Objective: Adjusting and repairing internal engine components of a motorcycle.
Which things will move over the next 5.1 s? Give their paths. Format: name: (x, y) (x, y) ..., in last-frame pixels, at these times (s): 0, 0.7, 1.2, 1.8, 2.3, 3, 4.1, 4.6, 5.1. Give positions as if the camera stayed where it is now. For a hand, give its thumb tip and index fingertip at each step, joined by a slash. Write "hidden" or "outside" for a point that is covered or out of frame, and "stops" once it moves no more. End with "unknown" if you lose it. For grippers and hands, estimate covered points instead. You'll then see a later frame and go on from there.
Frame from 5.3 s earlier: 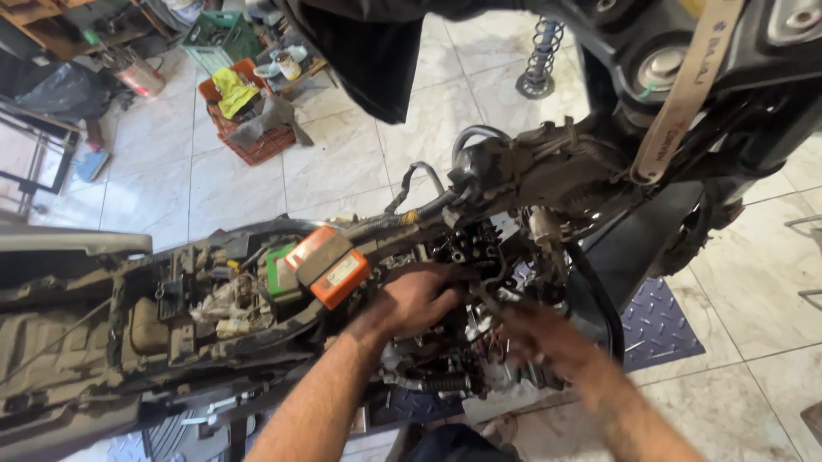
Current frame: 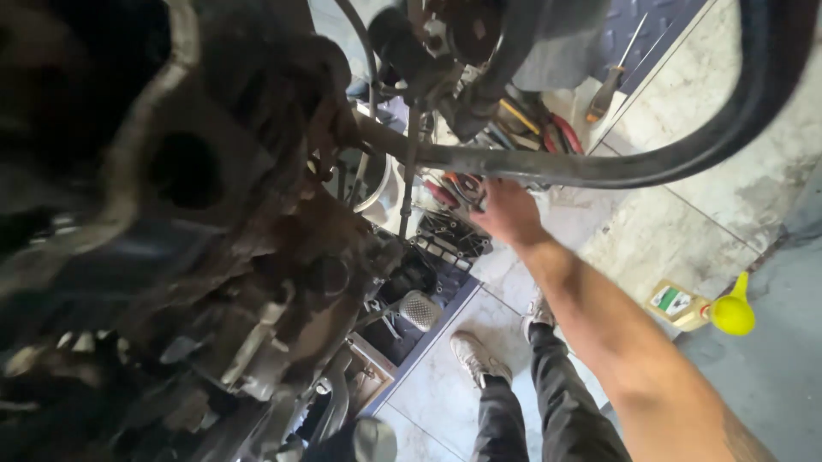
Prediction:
ratchet wrench with dark handle: (475, 195) (528, 238) (503, 253) (546, 404) outside (478, 273) (412, 248) (393, 213) (395, 178)
small metal socket: hidden hidden (589, 268) (634, 371) (542, 457) (446, 242) hidden hidden (361, 151)
left hand: (409, 457)/(411, 435) (502, 203)/(520, 205) (468, 206)/(483, 208) (521, 368)/(543, 333) outside/(525, 461) (465, 458)/(429, 355) (171, 162)/(88, 81) (172, 150)/(87, 61) (176, 144)/(97, 73)
right hand: (480, 221)/(492, 195) (532, 279)/(537, 259) (584, 271)/(577, 259) (657, 373)/(633, 350) outside/(553, 444) (472, 270)/(453, 257) (386, 181)/(357, 185) (388, 185)/(379, 198) (382, 206)/(401, 143)

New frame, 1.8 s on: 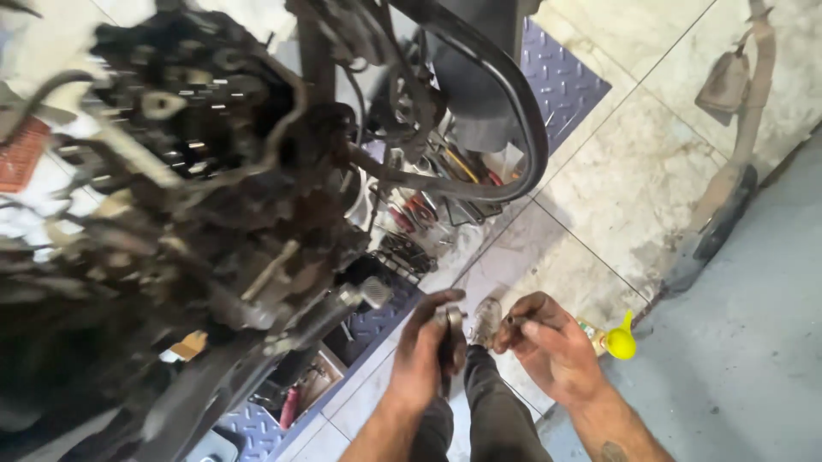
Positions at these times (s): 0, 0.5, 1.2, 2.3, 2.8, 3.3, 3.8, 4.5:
ratchet wrench with dark handle: (448, 346) (409, 410) (409, 234) (360, 196) (351, 172) (356, 151) (359, 152) (368, 135)
small metal socket: (516, 326) (438, 380) (387, 207) hidden hidden (334, 126) hidden hidden
left hand: (432, 313)/(453, 293) (401, 407)/(423, 366) (376, 286)/(362, 219) (204, 73)/(159, 10) (211, 62)/outside (213, 61)/(165, 7) (213, 71)/(176, 9) (211, 89)/(178, 36)
right hand: (531, 325)/(518, 311) (457, 393)/(448, 371) (404, 227)/(391, 223) (350, 142)/(327, 145) (350, 149)/(341, 163) (343, 167)/(365, 129) (356, 153)/(366, 131) (363, 141)/(358, 109)

